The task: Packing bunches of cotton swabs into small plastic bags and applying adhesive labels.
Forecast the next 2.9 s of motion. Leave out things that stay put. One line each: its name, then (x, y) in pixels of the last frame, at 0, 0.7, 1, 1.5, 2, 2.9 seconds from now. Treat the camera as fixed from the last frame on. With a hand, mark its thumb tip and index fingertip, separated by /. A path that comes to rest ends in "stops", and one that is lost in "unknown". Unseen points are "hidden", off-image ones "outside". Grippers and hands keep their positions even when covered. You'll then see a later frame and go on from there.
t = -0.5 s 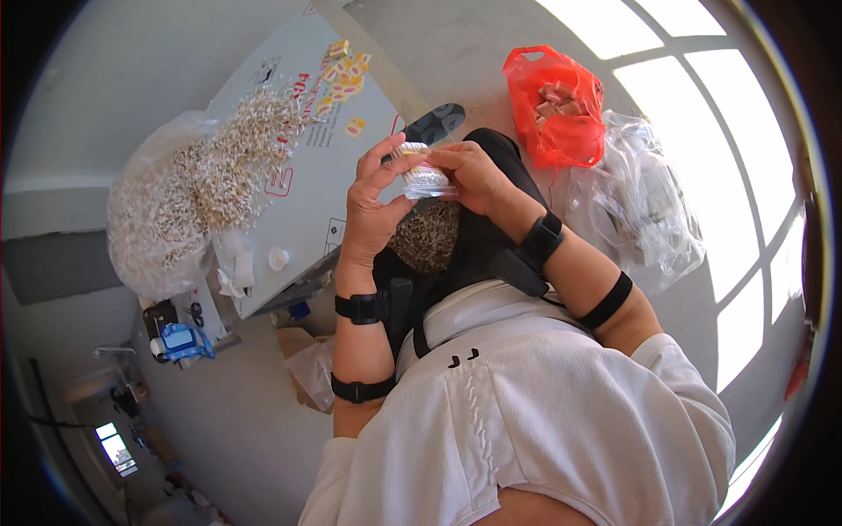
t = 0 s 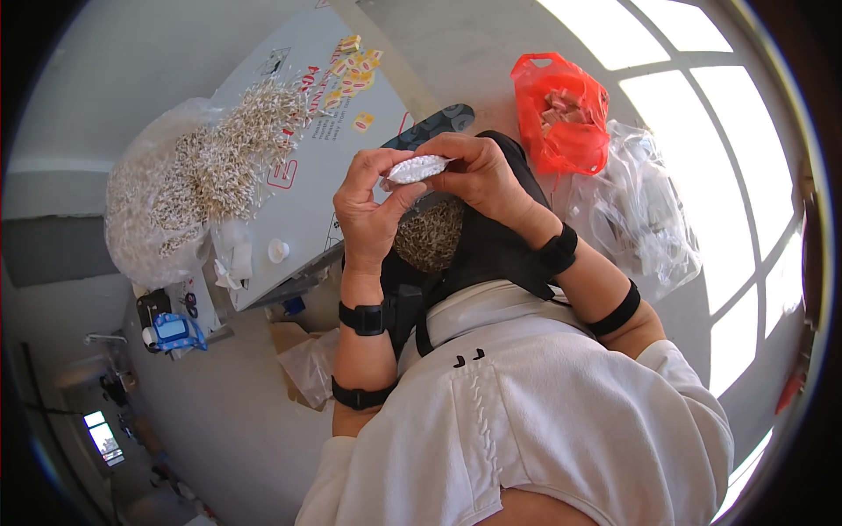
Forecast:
small plastic bag of cotton swabs: (417, 170) (413, 191) (413, 189) (405, 161) (412, 171) (416, 175)
left hand: (425, 185)/(409, 158) (426, 191)/(407, 168) (431, 191)/(409, 172) (410, 159)/(405, 149) stops
right hand: (425, 186)/(413, 158) (434, 186)/(416, 160) (431, 189)/(416, 163) (415, 160)/(408, 150) stops

